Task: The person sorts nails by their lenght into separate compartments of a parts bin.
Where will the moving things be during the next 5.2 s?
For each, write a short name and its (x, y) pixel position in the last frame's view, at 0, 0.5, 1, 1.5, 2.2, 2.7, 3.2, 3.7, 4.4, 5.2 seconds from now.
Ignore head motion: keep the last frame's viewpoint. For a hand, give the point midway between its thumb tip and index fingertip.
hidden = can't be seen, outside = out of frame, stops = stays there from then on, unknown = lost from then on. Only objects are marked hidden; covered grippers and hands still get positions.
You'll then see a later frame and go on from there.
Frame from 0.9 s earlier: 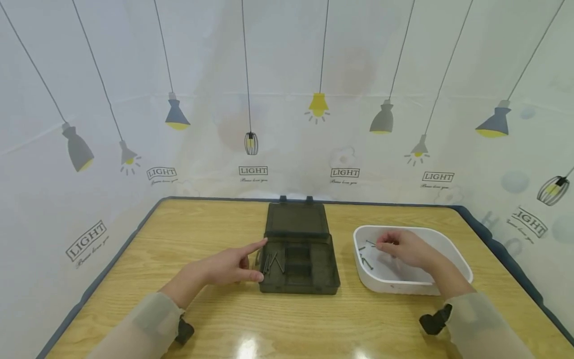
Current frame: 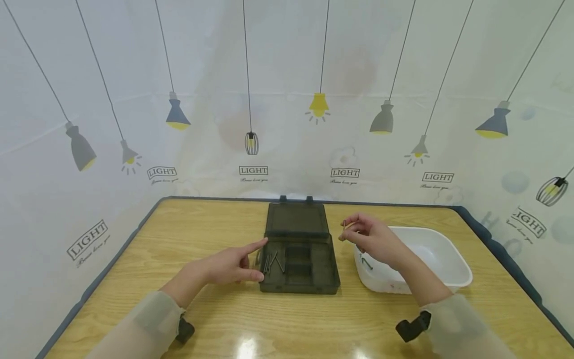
long dark nail: (348, 226) (312, 231) (290, 241) (284, 255) (284, 263) stops
long dark nail: hidden (379, 247) (379, 247) (379, 247) (379, 247) (379, 247) (379, 247) (382, 252) (381, 258) (376, 237)
right hand: (340, 228) (311, 225) (290, 235) (284, 245) (301, 239) (369, 238) (377, 249) (378, 252) (380, 256) (365, 236)

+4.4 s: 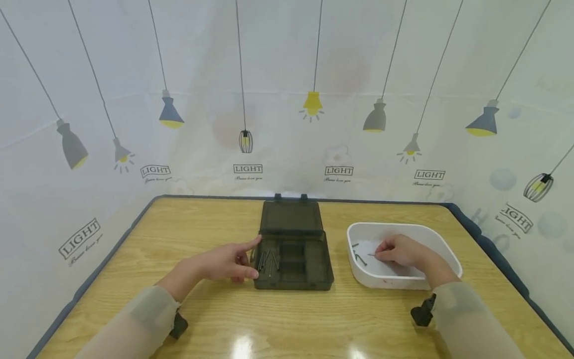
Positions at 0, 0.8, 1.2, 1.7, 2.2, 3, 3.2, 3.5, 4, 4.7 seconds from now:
long dark nail: (374, 254) (368, 234) (335, 230) (299, 232) (286, 237) (276, 249) (274, 251) (273, 259) hidden hidden
right hand: (373, 253) (358, 233) (330, 229) (301, 227) (288, 230) (278, 238) (277, 238) (284, 237) (333, 232) (362, 252)

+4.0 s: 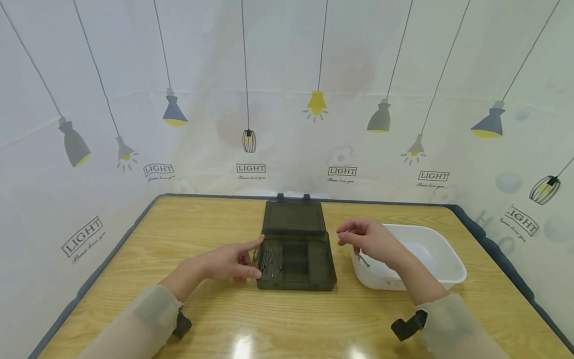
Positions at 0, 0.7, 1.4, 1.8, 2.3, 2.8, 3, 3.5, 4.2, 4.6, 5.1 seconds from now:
short dark nail: (364, 261) (364, 261) (365, 256) (365, 257) (365, 257) (373, 243) (372, 237) (357, 234) (332, 233) (325, 240) (321, 247)
right hand: (336, 232) (366, 253) (364, 256) (366, 256) (367, 256) (369, 243) (367, 236) (354, 233) (330, 230) (324, 235) (321, 240)

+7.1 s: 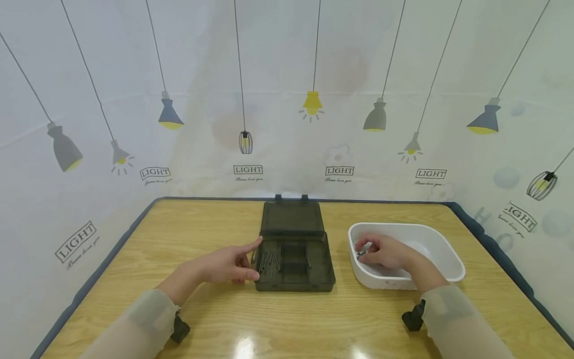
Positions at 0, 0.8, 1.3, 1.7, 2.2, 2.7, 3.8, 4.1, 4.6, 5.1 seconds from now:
short dark nail: (361, 253) (361, 252) (362, 250) (361, 243) (358, 235) (349, 237) (324, 244) (319, 258) stops
right hand: (355, 252) (360, 251) (359, 249) (357, 240) (353, 232) (346, 232) (324, 238) (325, 239) (342, 233) (361, 248)

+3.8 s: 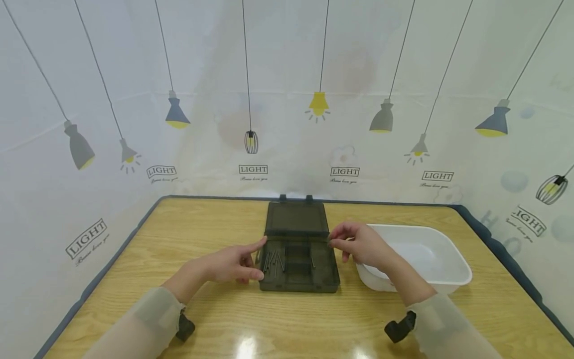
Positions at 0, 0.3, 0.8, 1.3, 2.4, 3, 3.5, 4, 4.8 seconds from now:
short dark nail: (328, 244) (324, 259) stops
short dark nail: hidden hidden hidden (365, 252) (366, 251) (368, 249) (374, 246) (368, 242) (351, 236)
right hand: (329, 239) (330, 239) (347, 234) (366, 249) (367, 252) (368, 251) (371, 247) (364, 240) (348, 233)

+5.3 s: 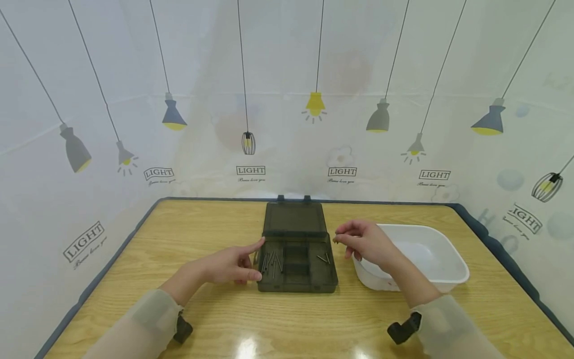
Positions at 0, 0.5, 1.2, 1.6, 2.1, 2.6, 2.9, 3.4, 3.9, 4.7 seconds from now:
short dark nail: (336, 237) (326, 246) (327, 257) stops
right hand: (334, 234) (326, 239) (331, 238) (347, 235) (360, 244) (364, 251) (363, 251) (361, 253) (363, 254) (364, 248)

